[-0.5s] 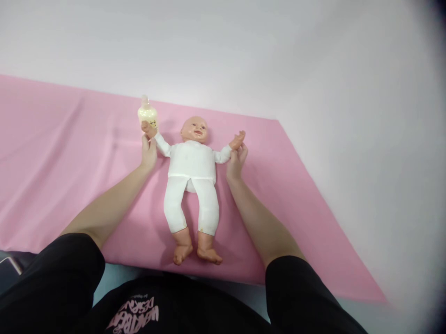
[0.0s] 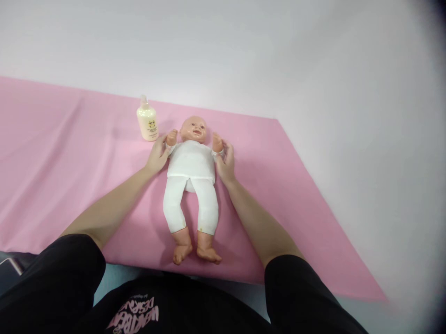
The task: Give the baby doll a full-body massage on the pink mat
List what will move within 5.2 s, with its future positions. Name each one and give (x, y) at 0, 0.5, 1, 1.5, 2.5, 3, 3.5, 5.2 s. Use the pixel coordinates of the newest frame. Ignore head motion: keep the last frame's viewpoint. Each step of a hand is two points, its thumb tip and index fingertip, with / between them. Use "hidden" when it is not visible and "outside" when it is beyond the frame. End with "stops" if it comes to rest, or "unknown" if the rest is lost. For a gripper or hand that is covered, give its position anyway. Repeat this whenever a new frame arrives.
left hand: (171, 146)/(170, 136) (148, 135)/(149, 134) (178, 155)/(179, 144) (168, 144)/(161, 131) (173, 147)/(164, 130) (178, 153)/(172, 133) (173, 149)/(171, 138) (173, 148)/(169, 139)

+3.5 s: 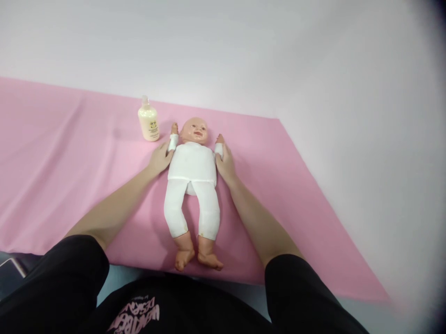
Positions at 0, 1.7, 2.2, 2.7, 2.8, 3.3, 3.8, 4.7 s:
left hand: (174, 150)/(172, 139) (175, 149)/(171, 140) (178, 154)/(169, 133) (176, 148)/(169, 130) (176, 149)/(170, 132) (175, 149)/(169, 136) (179, 157)/(177, 141) (174, 148)/(169, 136)

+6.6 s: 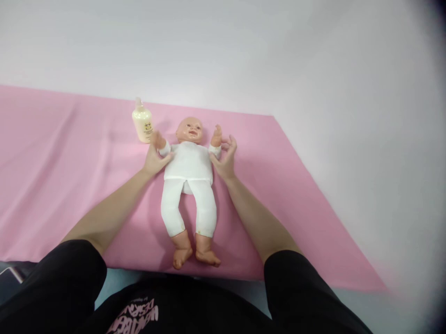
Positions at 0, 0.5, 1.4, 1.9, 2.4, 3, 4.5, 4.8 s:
left hand: (173, 154)/(162, 134) (175, 156)/(169, 137) (170, 150)/(165, 140) (182, 165)/(178, 149) (170, 149)/(162, 132) (165, 149)/(163, 141) (168, 147)/(160, 132) (168, 150)/(164, 138)
right hand: (210, 153)/(226, 135) (208, 155)/(215, 137) (212, 150)/(218, 138) (198, 165)/(207, 141) (212, 150)/(218, 135) (214, 151)/(217, 143) stops

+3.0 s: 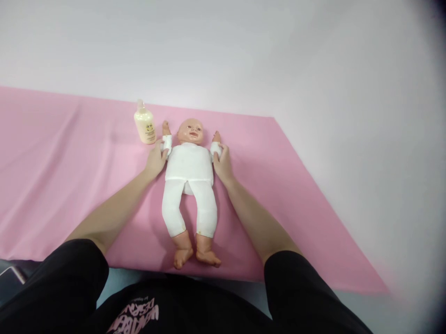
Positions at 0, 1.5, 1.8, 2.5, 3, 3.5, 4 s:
left hand: (167, 150)/(165, 142) (170, 148)/(161, 133) (169, 151)/(165, 139) (172, 151)/(162, 134) (180, 165)/(176, 147) (170, 149)/(164, 134) (172, 152)/(166, 138)
right hand: (215, 152)/(218, 144) (211, 152)/(217, 139) (212, 152)/(216, 141) (211, 152)/(222, 140) (201, 162)/(209, 143) (212, 152)/(219, 140) unknown

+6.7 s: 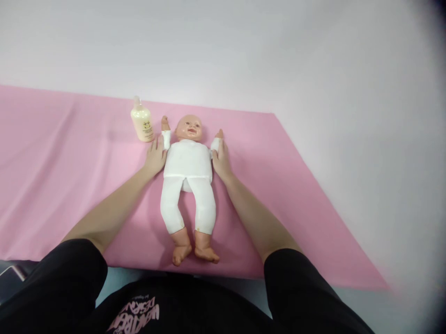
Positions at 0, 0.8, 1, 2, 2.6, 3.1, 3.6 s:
right hand: (212, 148)/(219, 136) (212, 148)/(217, 136) (213, 147)/(217, 138) (216, 149)/(232, 133) (213, 153)/(218, 136) (213, 148)/(218, 137) (212, 151)/(222, 138)

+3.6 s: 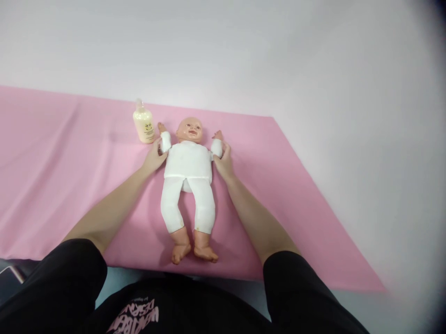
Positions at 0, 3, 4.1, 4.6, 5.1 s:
right hand: (212, 153)/(222, 141) (211, 240)/(196, 230) (213, 181)/(198, 187) unknown

